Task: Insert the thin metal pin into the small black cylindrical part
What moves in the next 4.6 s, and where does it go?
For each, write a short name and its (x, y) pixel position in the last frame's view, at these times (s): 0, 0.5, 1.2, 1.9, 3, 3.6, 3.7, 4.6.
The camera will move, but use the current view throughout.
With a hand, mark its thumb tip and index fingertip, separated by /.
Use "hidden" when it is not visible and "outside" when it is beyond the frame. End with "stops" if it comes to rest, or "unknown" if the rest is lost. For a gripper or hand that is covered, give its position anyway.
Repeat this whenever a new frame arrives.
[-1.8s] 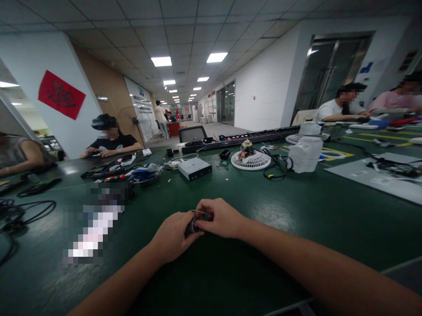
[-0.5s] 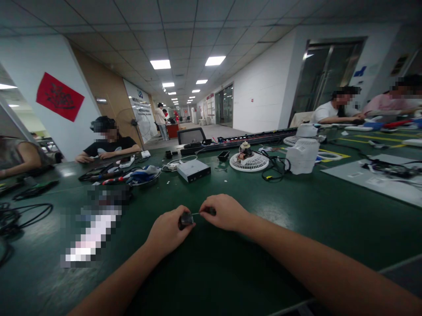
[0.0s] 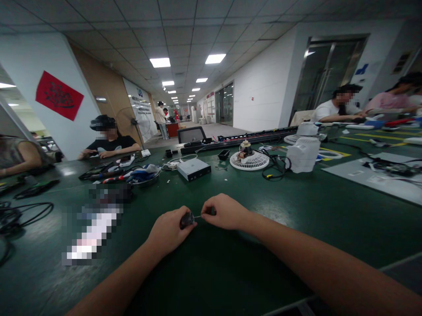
right hand: (204, 217)/(202, 217) (201, 221)/(198, 222) (201, 217)/(200, 218) (203, 221)/(202, 222) (199, 220)/(197, 214) (197, 217)/(197, 212) (201, 213)/(199, 206) (207, 213)/(203, 212)

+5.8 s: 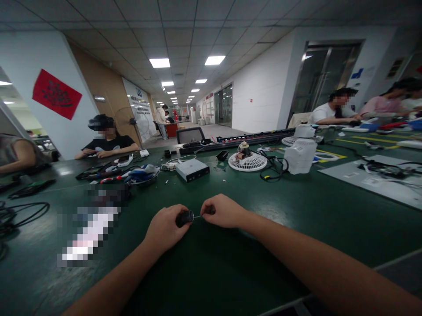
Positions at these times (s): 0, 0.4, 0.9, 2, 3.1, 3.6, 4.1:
right hand: (205, 217)/(201, 217) (204, 218)/(200, 219) (206, 211)/(206, 209) (198, 213)/(194, 210) (194, 225)/(198, 216) (194, 222)/(199, 217) (197, 223)/(199, 220)

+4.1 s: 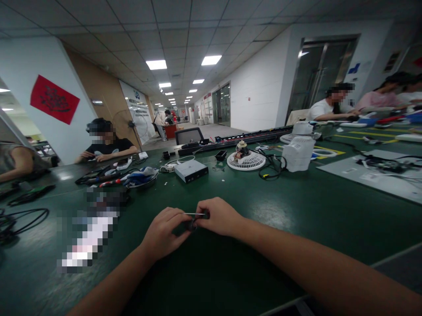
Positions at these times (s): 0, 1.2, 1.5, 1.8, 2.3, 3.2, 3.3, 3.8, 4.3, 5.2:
black cylindrical part: (190, 225) (182, 215) (181, 213) (184, 215) (185, 217) stops
thin metal pin tool with dark handle: (199, 214) (201, 199) (204, 206) (205, 208) (205, 208) (204, 212) stops
left hand: (189, 229)/(192, 222) (187, 219)/(187, 209) (186, 218)/(186, 208) (187, 220)/(189, 209) (189, 222)/(191, 211) stops
right hand: (196, 225)/(199, 221) (202, 204)/(199, 201) (203, 208)/(198, 208) (204, 211)/(198, 210) (204, 212)/(201, 212) (204, 215)/(200, 216) (205, 213)/(202, 214) (203, 218)/(200, 219) (204, 218)/(202, 219) (203, 217)/(204, 218)

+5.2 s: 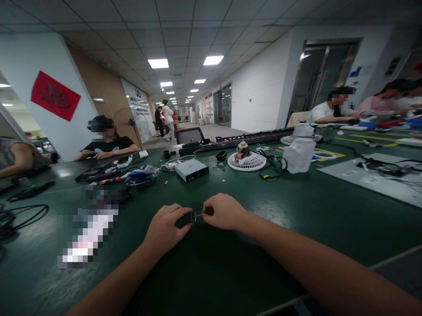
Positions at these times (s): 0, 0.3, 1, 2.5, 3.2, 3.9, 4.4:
right hand: (204, 216)/(204, 218) (203, 218)/(203, 220) (203, 217)/(208, 214) (196, 219)/(197, 212) (198, 221)/(196, 219) (204, 212)/(199, 211) (204, 212)/(200, 213)

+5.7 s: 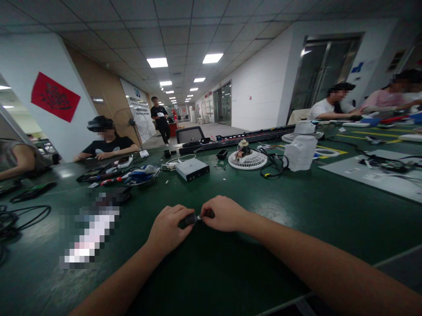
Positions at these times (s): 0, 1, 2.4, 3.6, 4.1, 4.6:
black cylindrical part: (188, 220) (187, 219) (185, 216) (182, 214) (190, 219) (186, 211)
thin metal pin tool with dark handle: (206, 214) (203, 206) (206, 210) (206, 211) (205, 204) (205, 202)
left hand: (189, 224)/(194, 213) (192, 225)/(194, 213) (188, 221)/(191, 211) (186, 217)/(187, 209) (195, 227)/(198, 213) (191, 218)/(190, 207)
right hand: (205, 218)/(202, 218) (196, 217)/(195, 215) (206, 215)/(201, 215) (204, 218)/(199, 218) (199, 216)/(200, 212) (204, 205)/(202, 204)

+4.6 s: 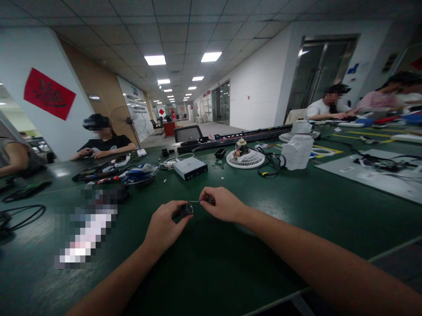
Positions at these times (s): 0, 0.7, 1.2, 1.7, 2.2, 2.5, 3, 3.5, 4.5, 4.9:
black cylindrical part: (184, 210) (184, 214) (182, 214) (185, 217) (188, 218) (189, 217) (184, 215) (184, 217) (185, 219) (181, 215)
thin metal pin tool with dark handle: (204, 201) (206, 209) (207, 198) (202, 205) (200, 205) (200, 203) (205, 206) (206, 207) (206, 209) (206, 200)
small dark end cap: hidden hidden (204, 218) hidden hidden hidden hidden hidden (197, 212) (197, 214)
left hand: (189, 216)/(188, 205) (189, 220)/(190, 209) (187, 218)/(187, 208) (191, 223)/(192, 212) (193, 227)/(195, 212) (192, 224)/(195, 213) (189, 220)/(189, 210) (188, 222)/(190, 212) (190, 224)/(192, 214) (186, 219)/(186, 208)
right hand: (202, 204)/(200, 203) (204, 212)/(202, 213) (203, 209)/(206, 205) (197, 218)/(192, 214) (196, 219)/(196, 216) (194, 220)/(196, 208) (203, 209)/(200, 209) (203, 212)/(200, 213) (203, 215)/(202, 215) (201, 209)/(205, 206)

